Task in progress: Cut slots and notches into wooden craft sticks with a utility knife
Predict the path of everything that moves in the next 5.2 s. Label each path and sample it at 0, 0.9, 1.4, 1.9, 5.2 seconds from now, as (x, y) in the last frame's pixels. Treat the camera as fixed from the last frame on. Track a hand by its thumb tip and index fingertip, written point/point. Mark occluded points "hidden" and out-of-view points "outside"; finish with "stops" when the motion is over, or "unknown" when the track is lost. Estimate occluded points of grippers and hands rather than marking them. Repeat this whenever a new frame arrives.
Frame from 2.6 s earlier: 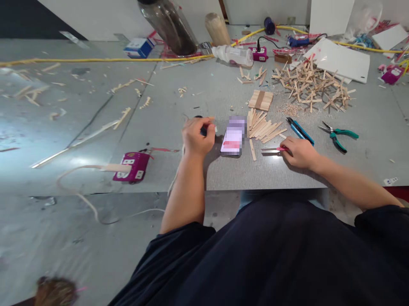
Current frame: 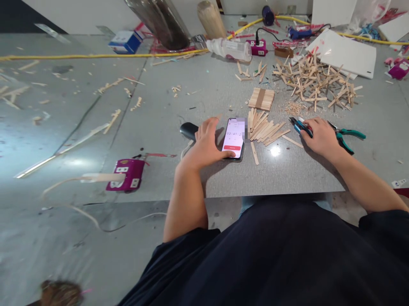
blue-handled cutters: (302, 128) (300, 128) (302, 123) (306, 118) (299, 128)
wooden craft stick: (292, 141) (292, 141) (297, 144) (308, 168) (297, 168)
left hand: (234, 154)/(220, 118) (223, 134)/(214, 120) (285, 152)/(292, 143) (300, 171)/(304, 167) (218, 133)/(228, 125)
right hand: (302, 131)/(302, 125) (300, 133)/(301, 126) (300, 128)/(303, 115) (305, 123)/(311, 108) (293, 136)/(298, 130)

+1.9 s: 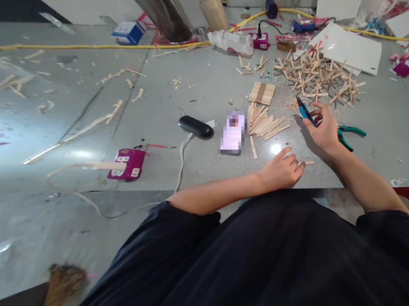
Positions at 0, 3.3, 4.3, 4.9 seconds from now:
blue-handled cutters: (306, 113) (301, 124) stops
wooden craft stick: (305, 163) (295, 163) stops
left hand: (298, 167)/(303, 163) (218, 126)/(227, 118) (221, 126)/(232, 119) (222, 127)/(230, 119)
right hand: (305, 119)/(312, 104) (292, 131)/(298, 125) stops

